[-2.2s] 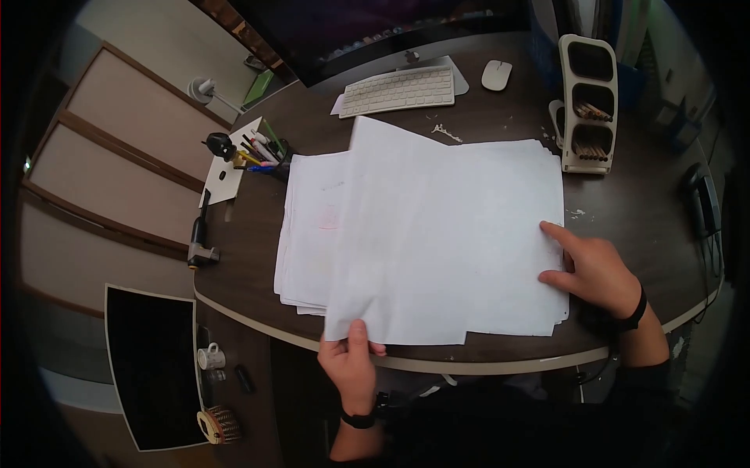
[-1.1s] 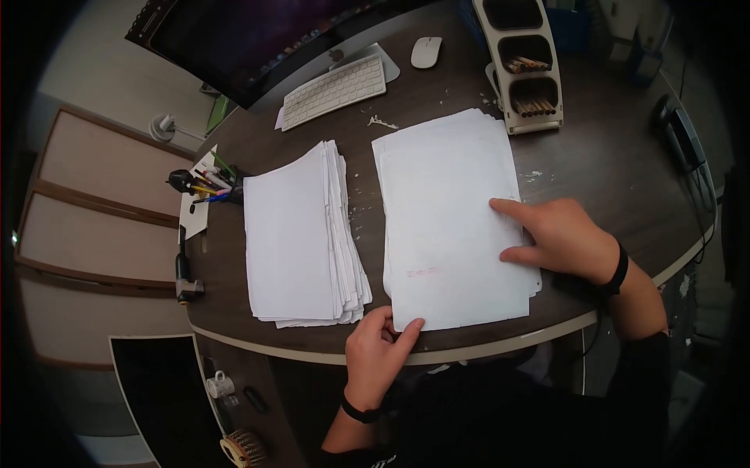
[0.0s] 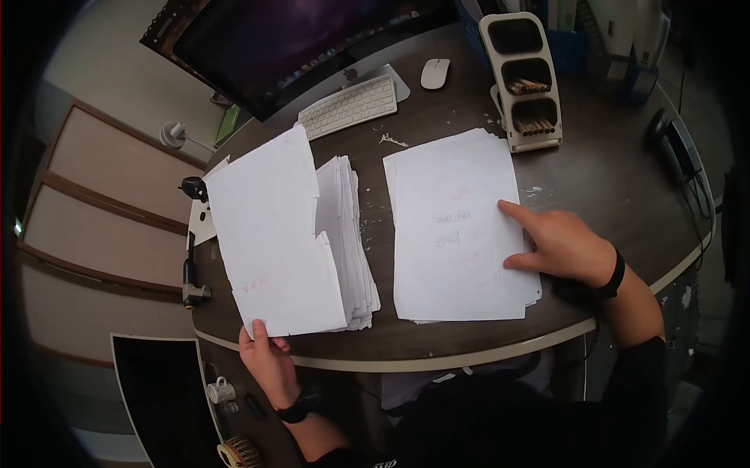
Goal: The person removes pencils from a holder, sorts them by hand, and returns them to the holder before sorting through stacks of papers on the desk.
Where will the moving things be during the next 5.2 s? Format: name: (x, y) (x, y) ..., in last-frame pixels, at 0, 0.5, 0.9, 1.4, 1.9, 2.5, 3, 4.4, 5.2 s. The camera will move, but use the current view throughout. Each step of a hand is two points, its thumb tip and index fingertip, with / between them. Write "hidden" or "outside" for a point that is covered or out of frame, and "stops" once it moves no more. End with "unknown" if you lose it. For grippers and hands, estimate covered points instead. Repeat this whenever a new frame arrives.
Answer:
white sheet with small red mark: (274, 234) (297, 247) (301, 250) (301, 250) (301, 250) hidden hidden hidden hidden
white sheet with gray and red handwriting: (455, 228) (455, 228) (455, 228) (455, 228) (416, 253) (283, 253) (301, 250) (278, 258) hidden
white sheet with worn rounded corners: hidden hidden hidden hidden (456, 225) (456, 225) (456, 225) (370, 217) (298, 248)
left hand: (251, 319)/(260, 319) (265, 307)/(273, 308) (279, 327)/(273, 326) (414, 319)/(398, 316) (361, 335)/(354, 328) (247, 314)/(252, 313) (257, 305)/(257, 306) (321, 299)/(316, 295) (266, 297)/(267, 299)
right hand: (514, 266)/(509, 206) (514, 269)/(508, 210) (516, 268)/(510, 212) (515, 275)/(502, 209) (508, 276)/(501, 205) (511, 273)/(501, 207) (515, 274)/(503, 209) (509, 282)/(504, 205) (519, 299)/(501, 228)

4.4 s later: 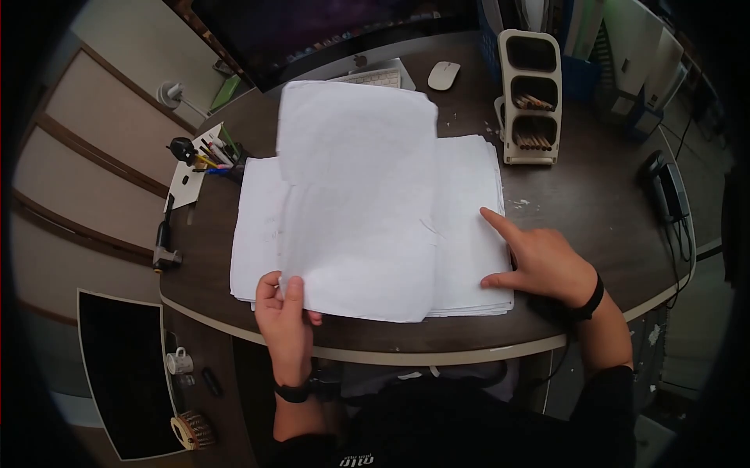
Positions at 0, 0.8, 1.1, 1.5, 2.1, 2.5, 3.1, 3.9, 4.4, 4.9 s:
white sheet with worn rounded corners: (357, 201) (278, 223) (280, 223) (280, 223) (280, 223) (280, 223) hidden hidden hidden hidden
plain white paper sheet: (469, 222) (469, 222) (437, 222) (436, 219) (430, 220) (405, 236) (252, 210) (279, 223) (272, 219) (272, 219)
creased white paper sheet: hidden hidden hidden (466, 303) (466, 303) (466, 303) (466, 303) (430, 222) (433, 213) (424, 226)
left hand: (296, 277)/(291, 272) (238, 269)/(238, 272) (242, 271)/(242, 273) (248, 285)/(229, 277) (383, 308)/(384, 284) (363, 332)/(360, 318) (236, 288)/(229, 288) (252, 298)/(250, 288) (301, 319)/(290, 294) (406, 310)/(416, 286)
right hand: (486, 286)/(491, 212) (494, 304)/(486, 232) (493, 292)/(486, 235) (500, 260)/(485, 242) (494, 277)/(474, 260) (488, 303)/(482, 235) (488, 303)/(480, 238) (486, 281)/(482, 243) (482, 272)/(479, 254) (483, 269)/(479, 240)

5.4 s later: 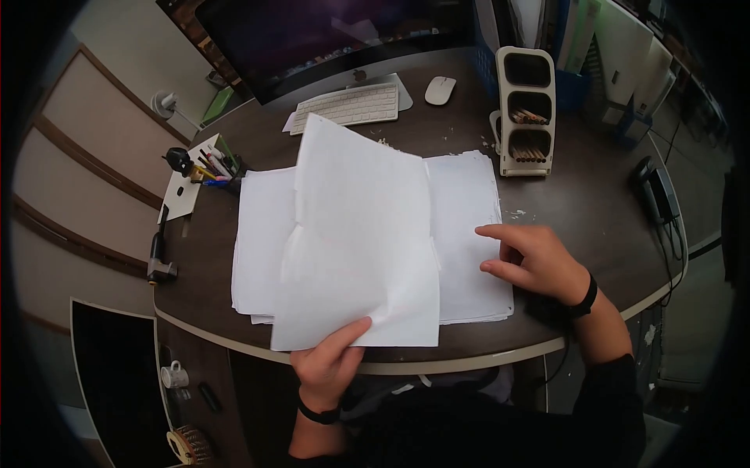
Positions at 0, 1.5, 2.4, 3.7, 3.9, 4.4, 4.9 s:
creased white paper sheet: (361, 240) (282, 237) (313, 253) (313, 253) (313, 253) hidden hidden
white sheet with ragged edges: (464, 228) (464, 228) (417, 243) (261, 228) (277, 229) (291, 234) (290, 236)
left hand: (355, 340)/(367, 323) (274, 314)/(253, 289) (416, 330)/(418, 310) (255, 302)/(254, 304) (263, 304)/(262, 304) (273, 321)/(264, 290) (349, 336)/(348, 317)
right hand: (486, 269)/(484, 238) (491, 305)/(476, 267) (484, 294)/(479, 264) (482, 294)/(478, 258) (487, 299)/(480, 256) (495, 310)/(481, 254) (493, 300)/(479, 257)

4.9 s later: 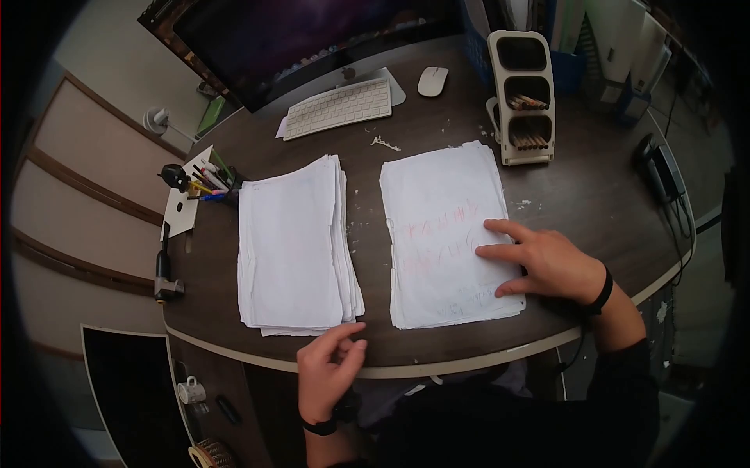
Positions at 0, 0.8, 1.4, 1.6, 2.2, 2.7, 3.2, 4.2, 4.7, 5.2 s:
torn sheet with large red writing: (451, 236) (451, 236) (447, 234) (448, 235) (302, 222) (287, 243) (289, 249) stops
torn sheet with small black characters: hidden hidden hidden hidden (449, 237) (449, 237) (449, 237) (449, 237) (453, 238) (433, 231)
left hand: (359, 343)/(357, 324) (419, 323)/(410, 298) (452, 332)/(444, 296) (442, 326)/(448, 299) (284, 330)/(283, 328) (265, 319)/(263, 312) (255, 329)/(224, 311) (419, 322)/(399, 311) (426, 321)/(417, 316) (365, 330)/(350, 326)
right hand: (504, 296)/(487, 253) (502, 301)/(488, 251) (502, 301)/(489, 248) (499, 301)/(488, 247) (494, 275)/(489, 228) (498, 293)/(490, 241) (507, 302)/(489, 247) (506, 302)/(487, 248) (502, 299)/(488, 244) (497, 290)/(486, 221)

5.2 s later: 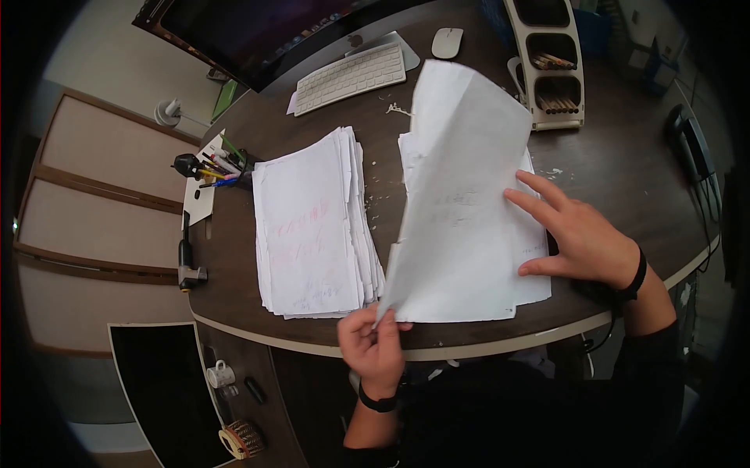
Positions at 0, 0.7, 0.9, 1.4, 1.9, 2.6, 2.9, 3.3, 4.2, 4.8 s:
torn sheet with small black characters: (457, 205) (261, 227) (276, 224) (305, 226) (297, 230) (297, 230) (297, 230) (297, 230) (297, 230) hidden
white sheet with bird doodle: (533, 240) (533, 240) (533, 240) (533, 240) (533, 240) (533, 240) (470, 217) (474, 217) (407, 192) (293, 220)
left hand: (386, 314)/(370, 311) (243, 317)/(237, 309) (251, 309)/(246, 302) (267, 299)/(258, 296) (402, 318)/(392, 300) (441, 306)/(420, 288) (440, 306)/(424, 290) (434, 300)/(423, 297) (363, 310)/(354, 313) (264, 301)/(268, 306)
right hand: (526, 270)/(515, 193) (527, 269)/(519, 199) (529, 272)/(518, 203) (530, 273)/(519, 206) (531, 272)/(518, 212) (532, 271)/(515, 214) (532, 271)/(517, 215) (531, 272)/(517, 212) (529, 264)/(517, 177) (528, 270)/(516, 186)

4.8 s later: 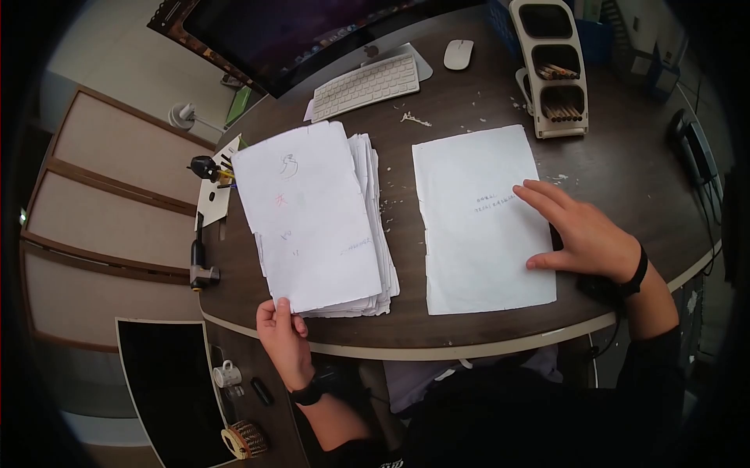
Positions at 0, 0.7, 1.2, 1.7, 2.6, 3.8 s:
white sheet with two lines of blue writing: (484, 220) (484, 220) (484, 220) (484, 220) (480, 218) (317, 225)
left hand: (279, 298)/(281, 304) (285, 290)/(285, 294) (316, 311)/(313, 311) (445, 299)/(425, 273) (425, 285)/(410, 262) (273, 286)/(276, 281)
right hand: (534, 270)/(523, 190) (533, 268)/(521, 192) (533, 266)/(520, 197) (539, 265)/(526, 212) (537, 261)/(529, 209) (534, 261)/(526, 206)

